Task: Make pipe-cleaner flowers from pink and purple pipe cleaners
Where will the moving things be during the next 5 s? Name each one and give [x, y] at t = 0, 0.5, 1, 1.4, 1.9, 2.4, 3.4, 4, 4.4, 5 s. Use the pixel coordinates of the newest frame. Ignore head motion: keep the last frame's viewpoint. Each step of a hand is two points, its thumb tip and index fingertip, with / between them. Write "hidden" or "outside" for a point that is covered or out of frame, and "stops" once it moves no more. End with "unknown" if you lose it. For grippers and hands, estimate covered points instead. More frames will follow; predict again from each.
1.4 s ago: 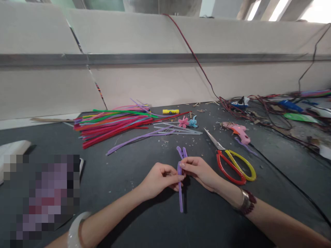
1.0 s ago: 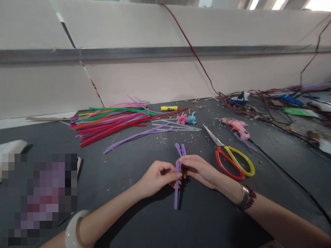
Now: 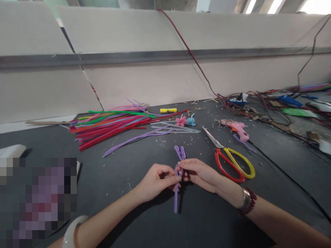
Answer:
folded purple pipe cleaner: [176, 187] [174, 179] [173, 173] [175, 178] [172, 179] [179, 180] [178, 168] [174, 168] [175, 166] [175, 186]
left hand: [183, 181]/[180, 184] [178, 175]/[175, 171] [176, 172]/[180, 172] [176, 167]/[178, 168] [176, 168]/[176, 167] [182, 175]/[182, 171] [178, 173]/[175, 166] [177, 172]/[178, 166] [176, 168]/[179, 170] [179, 178]/[182, 183]
right hand: [178, 164]/[177, 171] [180, 165]/[176, 165] [180, 163]/[176, 164] [181, 163]/[181, 165] [181, 164]/[182, 164] [181, 164]/[180, 164] [181, 162]/[181, 164] [181, 161]/[181, 163] [181, 161]/[182, 163] [182, 167]/[183, 168]

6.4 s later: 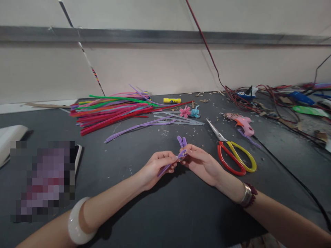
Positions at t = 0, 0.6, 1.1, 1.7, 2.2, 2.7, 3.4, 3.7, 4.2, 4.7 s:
folded purple pipe cleaner: [172, 163] [174, 160] [174, 160] [174, 161] [174, 163] [177, 159] [179, 158] [176, 163] [173, 170] [172, 166]
left hand: [179, 159]/[174, 166] [178, 158]/[174, 165] [178, 157]/[174, 164] [179, 159]/[175, 165] [179, 161]/[177, 167] [179, 158]/[174, 166] [182, 160]/[180, 166] [180, 159]/[181, 161] [182, 160]/[180, 164] [180, 157]/[178, 160]
right hand: [187, 152]/[188, 155] [187, 150]/[186, 153] [187, 148]/[186, 152] [185, 156]/[182, 148] [185, 160]/[180, 151] [186, 158]/[181, 148] [185, 155]/[183, 157] [182, 158]/[182, 161] [181, 159]/[182, 163] [182, 161]/[179, 156]

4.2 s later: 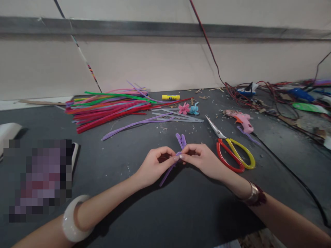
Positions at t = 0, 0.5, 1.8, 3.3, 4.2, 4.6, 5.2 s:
folded purple pipe cleaner: [171, 167] [170, 164] [171, 170] [176, 164] [182, 162] [182, 162] [182, 152]
left hand: [180, 158]/[178, 162] [178, 154]/[176, 157] [182, 169]/[181, 172] [174, 153]/[172, 149] [173, 151]/[170, 154] [172, 152]/[170, 150] [174, 153]/[170, 149]
right hand: [179, 157]/[181, 161] [180, 158]/[177, 153] [184, 170]/[178, 168] [209, 233]/[196, 227] [184, 165]/[177, 163] [179, 164]/[176, 163] [181, 154]/[178, 156]

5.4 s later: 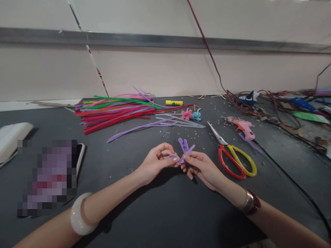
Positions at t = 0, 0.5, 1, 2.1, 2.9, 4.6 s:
folded purple pipe cleaner: [183, 158] [184, 158] [181, 168] [186, 158] stops
left hand: [179, 160]/[173, 154] [181, 163]/[177, 159] [179, 160]/[176, 154] [185, 172]/[188, 167] [186, 169]/[185, 173] [185, 171]/[185, 170]
right hand: [184, 157]/[182, 162] [183, 161]/[186, 164] [182, 169]/[178, 170] [183, 162]/[182, 159] [192, 157]/[183, 154] unknown

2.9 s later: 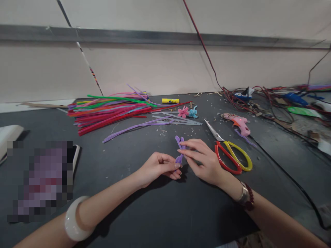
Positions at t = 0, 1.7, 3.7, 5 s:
left hand: [182, 166]/[182, 170] [181, 169]/[181, 168] [178, 162]/[179, 162] [177, 162]/[177, 157]

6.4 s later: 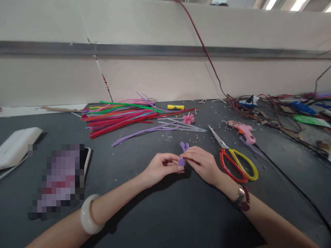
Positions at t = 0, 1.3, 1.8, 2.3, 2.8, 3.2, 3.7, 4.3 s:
left hand: [184, 169]/[185, 164] [179, 160]/[177, 157] [177, 155]/[177, 153] [178, 157]/[178, 157] [178, 157]/[179, 152] [178, 156]/[180, 155] [179, 158]/[178, 157] [179, 158]/[177, 157]
right hand: [187, 159]/[180, 158] [181, 163]/[179, 160] [181, 162]/[179, 157] [181, 165]/[175, 153] [183, 162]/[174, 153] [183, 163]/[179, 157] [183, 162]/[181, 161] [183, 162]/[181, 161]

